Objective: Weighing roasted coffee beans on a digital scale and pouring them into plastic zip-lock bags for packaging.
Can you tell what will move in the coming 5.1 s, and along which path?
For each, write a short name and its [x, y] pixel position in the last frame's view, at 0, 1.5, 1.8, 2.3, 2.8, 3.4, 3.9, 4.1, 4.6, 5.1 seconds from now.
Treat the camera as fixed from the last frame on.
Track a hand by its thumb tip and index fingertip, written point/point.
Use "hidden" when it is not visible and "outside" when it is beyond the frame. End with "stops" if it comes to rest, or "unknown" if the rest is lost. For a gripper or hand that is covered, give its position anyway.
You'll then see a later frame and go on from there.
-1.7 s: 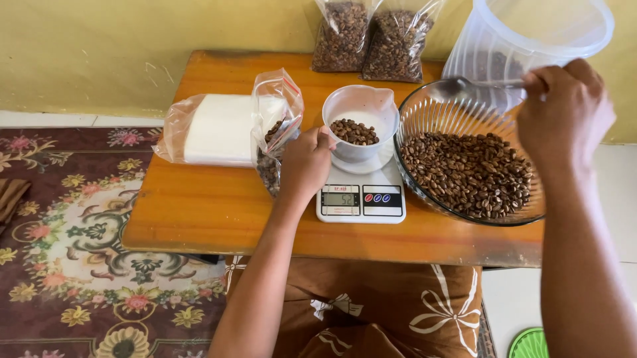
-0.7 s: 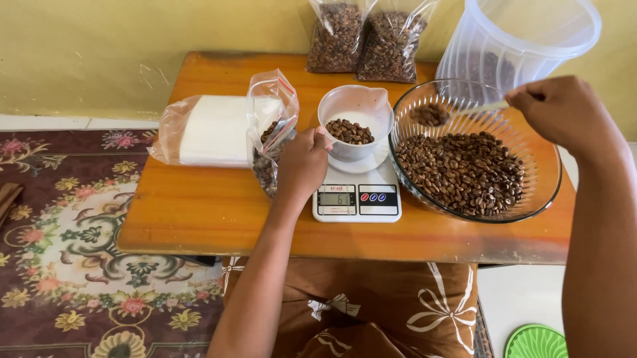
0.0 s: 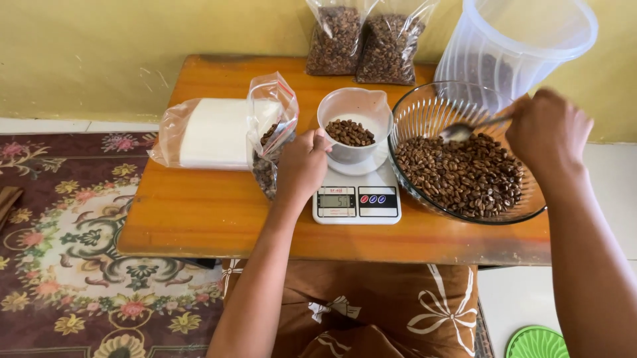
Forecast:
metal spoon: [482, 125] [447, 84] [465, 135] [481, 139] [441, 98] [482, 127] [477, 139] [482, 126] [401, 98] [466, 143]
right hand: [528, 119]/[519, 121] [498, 84]/[486, 84] [486, 124]/[484, 123] [514, 126]/[513, 139] [482, 83]/[491, 110] [531, 122]/[523, 128] [509, 128]/[527, 157] [524, 117]/[545, 148] [434, 81]/[438, 97] [495, 131]/[501, 151]

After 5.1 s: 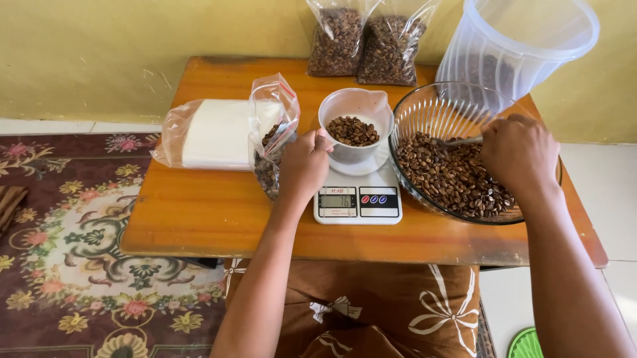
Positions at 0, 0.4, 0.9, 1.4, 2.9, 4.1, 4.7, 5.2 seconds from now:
metal spoon: [466, 142] [472, 143] [461, 111] [441, 99] [414, 102] [474, 128] [464, 105] [465, 153]
right hand: [495, 131]/[502, 151] [506, 138]/[518, 164] [518, 110]/[515, 144] [490, 101]/[479, 114] [454, 94]/[453, 99] [523, 125]/[547, 153] [508, 100]/[511, 114] [495, 146]/[520, 172]

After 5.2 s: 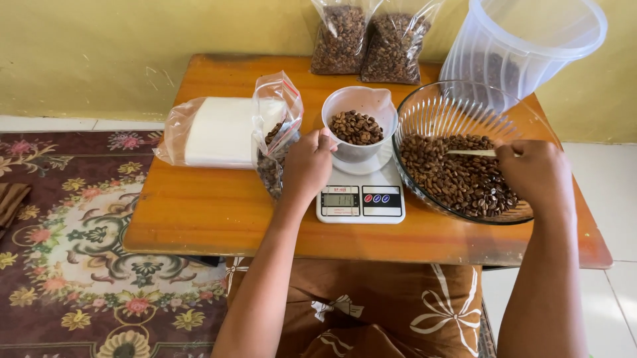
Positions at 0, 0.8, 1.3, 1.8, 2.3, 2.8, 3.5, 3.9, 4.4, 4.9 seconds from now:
metal spoon: [470, 152] [408, 101] [474, 149] [488, 134] [418, 107] [469, 105] [476, 151] [483, 131] [405, 99] [481, 140]
right hand: [501, 145]/[525, 172] [443, 96]/[439, 100] [508, 145]/[506, 160] [532, 130]/[542, 162] [456, 92]/[455, 112] [510, 103]/[512, 117] [510, 144]/[525, 172] [531, 130]/[532, 160] [438, 91]/[445, 104] [524, 134]/[517, 150]

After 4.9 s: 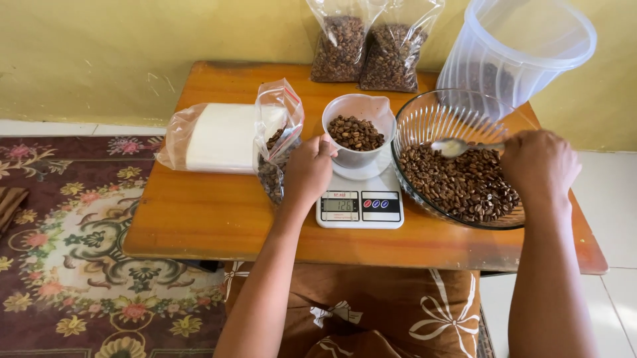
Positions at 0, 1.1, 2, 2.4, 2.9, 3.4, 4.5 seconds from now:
metal spoon: [478, 146] [405, 111] [469, 155] [475, 128] [400, 104] [482, 167] [464, 168]
left hand: [326, 133]/[337, 154] [326, 136]/[339, 153] [326, 134]/[337, 155] [325, 136]/[337, 157] [328, 138]/[341, 158] [258, 143]/[273, 163] [247, 102]/[253, 78]
right hand: [519, 140]/[513, 156] [442, 111]/[449, 111] [501, 147]/[516, 175] [523, 126]/[522, 155] [426, 96]/[434, 109] [525, 161]/[527, 170] [315, 130]/[319, 123]

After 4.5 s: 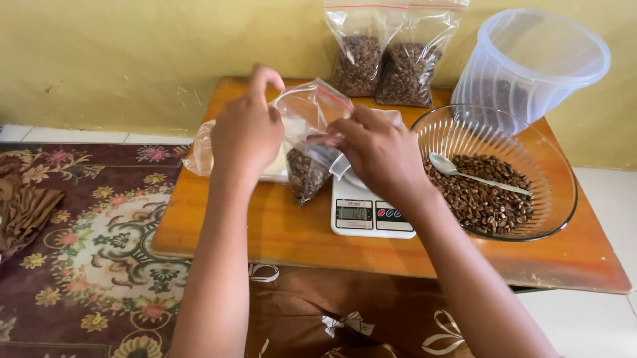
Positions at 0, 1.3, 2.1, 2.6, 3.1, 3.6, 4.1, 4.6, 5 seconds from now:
clear plastic measuring cup: [370, 142] [408, 70] hidden hidden [361, 64] [345, 97] [341, 105] [377, 100] [374, 135]
zip-lock bag of coffee beans: [310, 144] [306, 140] [308, 144] [311, 145] [312, 144] [312, 144] [310, 143] [299, 134] [303, 131]
left hand: [273, 113]/[279, 93] [282, 97]/[292, 77] [301, 93]/[307, 76] [300, 93]/[305, 75] [297, 91]/[303, 73] [294, 94]/[296, 98] [292, 92]/[301, 97] [255, 99]/[262, 80] [258, 97]/[264, 86]
right hand: [332, 140]/[337, 134] [468, 72]/[460, 95] unknown

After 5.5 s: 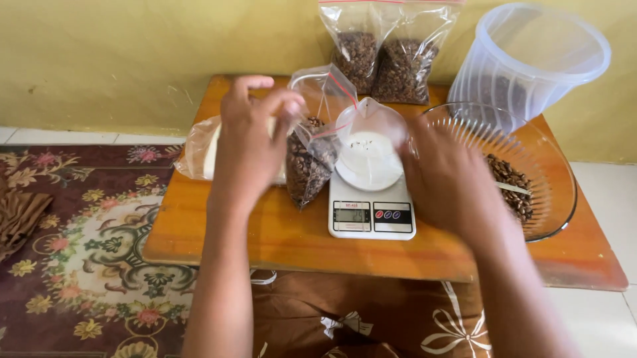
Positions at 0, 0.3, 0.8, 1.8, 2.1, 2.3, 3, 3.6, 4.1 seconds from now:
zip-lock bag of coffee beans: [315, 139] [326, 129] [287, 161] [283, 174] [282, 176] stops
left hand: [295, 103]/[301, 106] [333, 141]/[323, 142] [267, 140]/[258, 136] [293, 145]/[293, 125] [300, 140]/[292, 137] [298, 136]/[295, 133] [283, 127]/[280, 126] [272, 132]/[268, 130] [277, 134]/[273, 131]
right hand: [403, 151]/[406, 123] [355, 84]/[334, 79] [313, 110]/[293, 106] [308, 137]/[317, 124] [311, 134]/[318, 129] [313, 134]/[318, 129] [311, 130]/[318, 126] [305, 135]/[307, 130] [295, 141]/[296, 137]

